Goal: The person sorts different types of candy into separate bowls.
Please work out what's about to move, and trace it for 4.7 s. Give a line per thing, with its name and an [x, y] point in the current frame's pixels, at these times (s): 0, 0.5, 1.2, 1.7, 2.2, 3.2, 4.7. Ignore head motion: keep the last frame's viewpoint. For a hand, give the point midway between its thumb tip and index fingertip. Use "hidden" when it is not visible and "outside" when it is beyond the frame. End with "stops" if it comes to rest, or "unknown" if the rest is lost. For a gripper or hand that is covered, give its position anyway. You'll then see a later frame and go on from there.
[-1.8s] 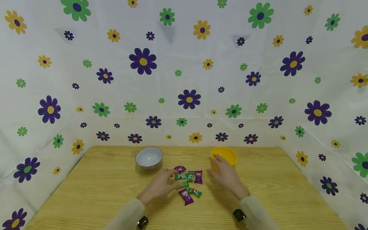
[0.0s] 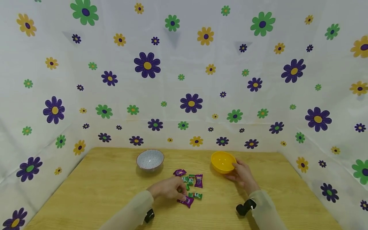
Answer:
purple wrapped candy: [186, 201] [186, 196] [195, 173] [210, 162] [216, 160] [220, 168] [220, 168]
left hand: [180, 192] [179, 188] [188, 169] [201, 159] [207, 157] [205, 156] [195, 175]

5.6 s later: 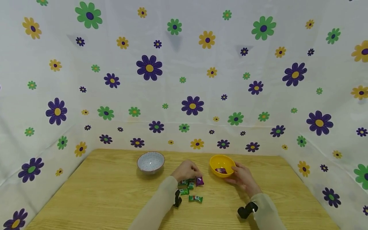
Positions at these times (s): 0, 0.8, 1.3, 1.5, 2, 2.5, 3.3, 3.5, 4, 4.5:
purple wrapped candy: [200, 180] [212, 166] [217, 164] [221, 169] stops
left hand: [195, 171] [205, 158] [208, 156] [208, 158] [202, 158] [190, 160] [177, 168] [176, 169] [177, 172] [177, 172]

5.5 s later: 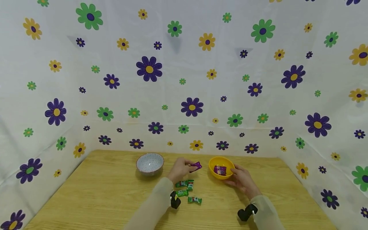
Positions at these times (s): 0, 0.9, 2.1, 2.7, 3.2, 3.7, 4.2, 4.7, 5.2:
purple wrapped candy: [195, 166] [219, 164] [221, 169] stops
left hand: [190, 164] [211, 160] [196, 161] [177, 156] [153, 153] [137, 153] [137, 155] stops
right hand: [223, 163] [223, 163] [223, 163] [223, 163] [224, 164] [226, 163] [227, 163] [210, 167] [192, 183]

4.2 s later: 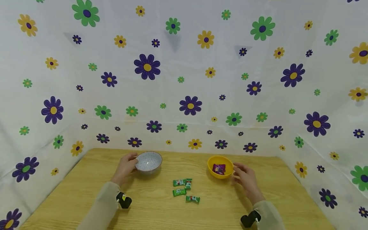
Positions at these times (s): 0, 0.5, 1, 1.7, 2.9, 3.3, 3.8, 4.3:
green wrapped candy: [193, 199] [193, 199] [193, 199] [193, 198] [191, 195] [188, 188] [183, 175] [173, 170]
right hand: [225, 162] [209, 166] [190, 182] [185, 190] [186, 188] [182, 182] [179, 172] [168, 166]

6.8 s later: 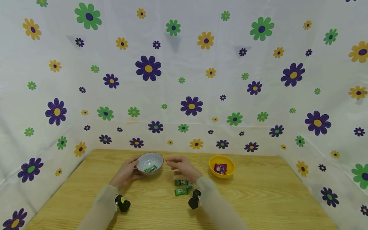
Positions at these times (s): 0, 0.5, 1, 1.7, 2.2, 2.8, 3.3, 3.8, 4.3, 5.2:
green wrapped candy: [190, 185] [190, 185] [190, 185] [191, 184] [191, 183] [190, 177] [181, 171] [168, 165] [157, 162] [147, 165]
right hand: [163, 158] [177, 168] [182, 175] [184, 178] [184, 176] [185, 173] [176, 167] [164, 161] [155, 158] [159, 161]

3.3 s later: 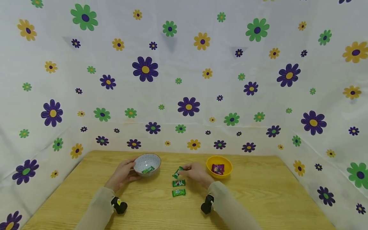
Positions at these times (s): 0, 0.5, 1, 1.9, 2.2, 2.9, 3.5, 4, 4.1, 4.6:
green wrapped candy: [178, 172] [165, 166] [154, 163] [144, 167] stops
green wrapped candy: [179, 183] [179, 183] [179, 183] [179, 183] [179, 183] [178, 181] [178, 182] [177, 180] [177, 179] [168, 173]
right hand: [174, 168] [161, 162] [152, 159] [157, 162] [163, 168] [172, 176] [173, 177] [172, 175] [171, 174] [163, 169]

